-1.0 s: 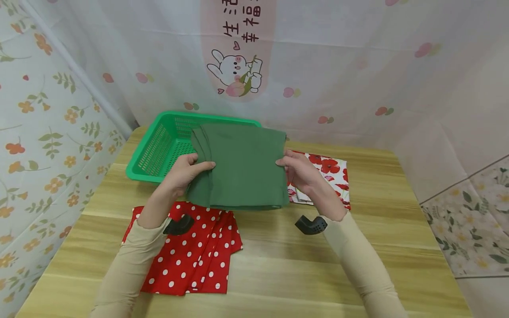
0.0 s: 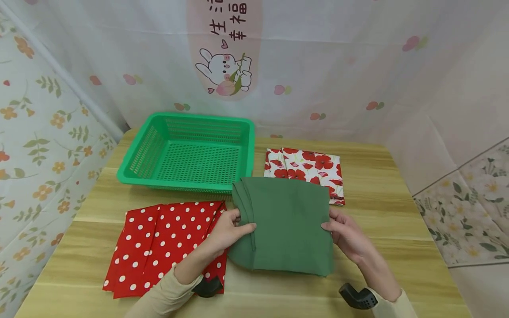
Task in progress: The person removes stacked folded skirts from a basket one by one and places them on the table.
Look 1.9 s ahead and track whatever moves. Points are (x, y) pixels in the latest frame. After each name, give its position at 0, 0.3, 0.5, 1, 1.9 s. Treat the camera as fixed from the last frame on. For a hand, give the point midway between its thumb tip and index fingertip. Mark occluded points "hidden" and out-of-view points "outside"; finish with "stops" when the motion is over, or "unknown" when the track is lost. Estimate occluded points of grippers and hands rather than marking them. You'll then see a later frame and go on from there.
folded green skirt: (283, 226) (292, 240) (293, 245) (296, 250) (293, 251)
left hand: (257, 222) (268, 238) (270, 242) (273, 248) (265, 246)
right hand: (323, 220) (328, 234) (330, 241) (331, 246) (333, 247)

